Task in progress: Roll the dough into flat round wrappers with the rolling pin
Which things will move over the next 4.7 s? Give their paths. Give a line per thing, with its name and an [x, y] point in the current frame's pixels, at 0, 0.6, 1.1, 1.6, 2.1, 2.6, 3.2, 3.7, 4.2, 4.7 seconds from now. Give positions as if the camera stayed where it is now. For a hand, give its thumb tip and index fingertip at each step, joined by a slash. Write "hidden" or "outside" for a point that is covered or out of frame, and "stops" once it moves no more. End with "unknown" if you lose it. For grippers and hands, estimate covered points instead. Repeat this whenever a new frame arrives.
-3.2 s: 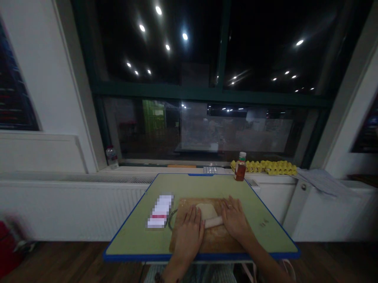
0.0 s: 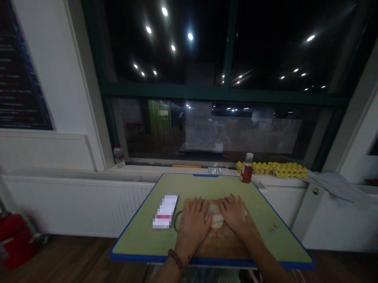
wooden rolling pin: [217, 218] [218, 226] [220, 223] [216, 218] [222, 212] [222, 211] [222, 211] [220, 212] [215, 217] [214, 216]
flattened piece of dough: [214, 211] [214, 211] [214, 211] [214, 211] [206, 219] [206, 222] [213, 221] [209, 216] [210, 213] [210, 213]
left hand: [211, 214]/[209, 205] [219, 233]/[214, 216] [217, 232]/[211, 214] [206, 223]/[197, 203] [208, 224]/[200, 205] [206, 224]/[200, 209] [216, 233]/[212, 217] [210, 225]/[198, 204] [205, 218]/[206, 209] [204, 214]/[204, 209]
right hand: [223, 206]/[220, 202] [227, 217]/[220, 209] [222, 222]/[220, 212] [224, 223]/[223, 216] [226, 217]/[229, 214] [227, 217]/[229, 213] [227, 215]/[229, 212] [225, 217]/[226, 213] [224, 217]/[221, 210] [225, 209]/[220, 205]

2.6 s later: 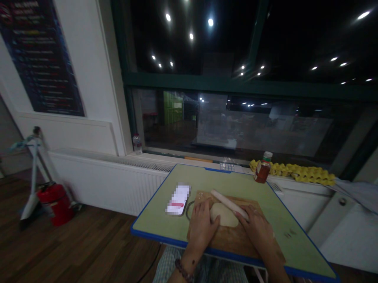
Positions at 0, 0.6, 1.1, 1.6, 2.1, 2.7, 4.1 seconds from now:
wooden rolling pin: [233, 207] [234, 206] [232, 207] [227, 212] [225, 210] [225, 211] [225, 205]
flattened piece of dough: [223, 215] [230, 215] [227, 210] stops
left hand: [217, 216]/[212, 202] [227, 226]/[223, 210] [221, 217]/[210, 196] [217, 210]/[218, 202] [215, 206]/[216, 202] [214, 200]/[214, 195] [212, 195]/[212, 189]
right hand: [239, 213]/[240, 210] [239, 211]/[241, 208] [237, 213]/[238, 209] [236, 212]/[232, 205] [237, 205]/[232, 200] [238, 207]/[233, 201] [232, 197]/[229, 191]

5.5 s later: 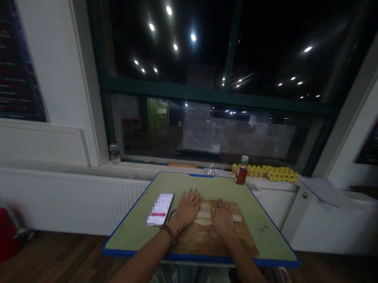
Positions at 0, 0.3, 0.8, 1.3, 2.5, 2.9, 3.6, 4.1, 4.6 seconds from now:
wooden rolling pin: [209, 215] [210, 217] [212, 223] [213, 219] [209, 213] [210, 218] [210, 213] [220, 192] [219, 197]
left hand: [198, 203]/[201, 197] [198, 201]/[202, 195] [197, 210]/[202, 201] [197, 207]/[200, 200] [198, 202]/[198, 199] [201, 215]/[203, 204] [194, 206]/[192, 196] [207, 224]/[206, 204] [205, 226]/[203, 209]
right hand: [216, 209]/[216, 203] [215, 213]/[213, 208] [212, 219]/[212, 208] [212, 215]/[211, 206] [208, 203]/[205, 198] [211, 214]/[206, 204] [217, 215]/[214, 204] [226, 201]/[226, 199] [223, 203]/[223, 200]

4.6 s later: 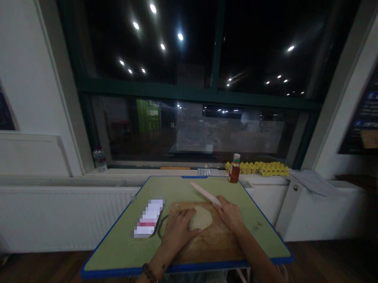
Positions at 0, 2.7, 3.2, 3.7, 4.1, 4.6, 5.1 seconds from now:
wooden rolling pin: [211, 198] [201, 210] [202, 215] [200, 207] [199, 204] [205, 191] [205, 191]
flattened piece of dough: [200, 219] [197, 229] [197, 229] [197, 229] [197, 229] [197, 231] [195, 237]
left hand: [198, 231]/[195, 212] [186, 198]/[184, 190] [189, 206]/[189, 198] [187, 194]/[184, 191] [181, 190]/[185, 186] [209, 234]/[214, 217] [204, 225]/[200, 219]
right hand: [216, 204]/[216, 201] [208, 199]/[204, 197] [210, 208]/[206, 201] unknown

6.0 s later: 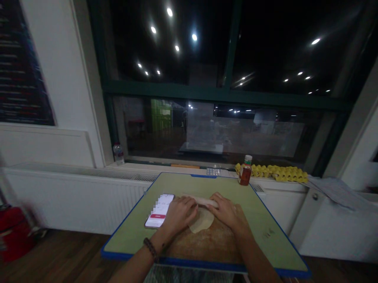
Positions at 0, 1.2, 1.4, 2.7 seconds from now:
wooden rolling pin: [209, 203] [206, 220] [207, 221] [208, 227]
flattened piece of dough: [200, 219] [197, 226] stops
left hand: [195, 206]/[193, 209] [200, 210]/[200, 201] [200, 212]/[201, 200] [202, 218]/[205, 205]
right hand: [208, 206]/[210, 205] [211, 211]/[209, 202] [211, 213]/[209, 204] [212, 220]/[211, 210]

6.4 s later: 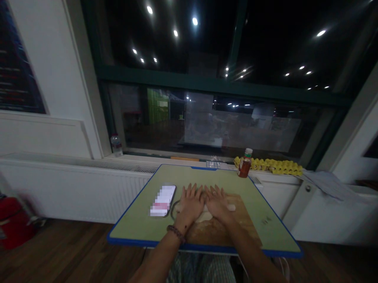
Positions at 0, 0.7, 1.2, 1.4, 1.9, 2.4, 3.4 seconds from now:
wooden rolling pin: [207, 208] [207, 215] [207, 217] [206, 210] [207, 220] [205, 206] [208, 184]
left hand: [202, 198]/[202, 189] [202, 205]/[205, 193] [202, 211]/[206, 196] [201, 201]/[203, 190] [204, 216]/[207, 201] [199, 194]/[199, 185] [191, 196]/[193, 193]
right hand: [207, 197]/[206, 188] [208, 204]/[204, 196] [209, 209]/[205, 198] [206, 199]/[203, 192] [210, 214]/[205, 201] [203, 192]/[203, 184] [213, 188]/[214, 188]

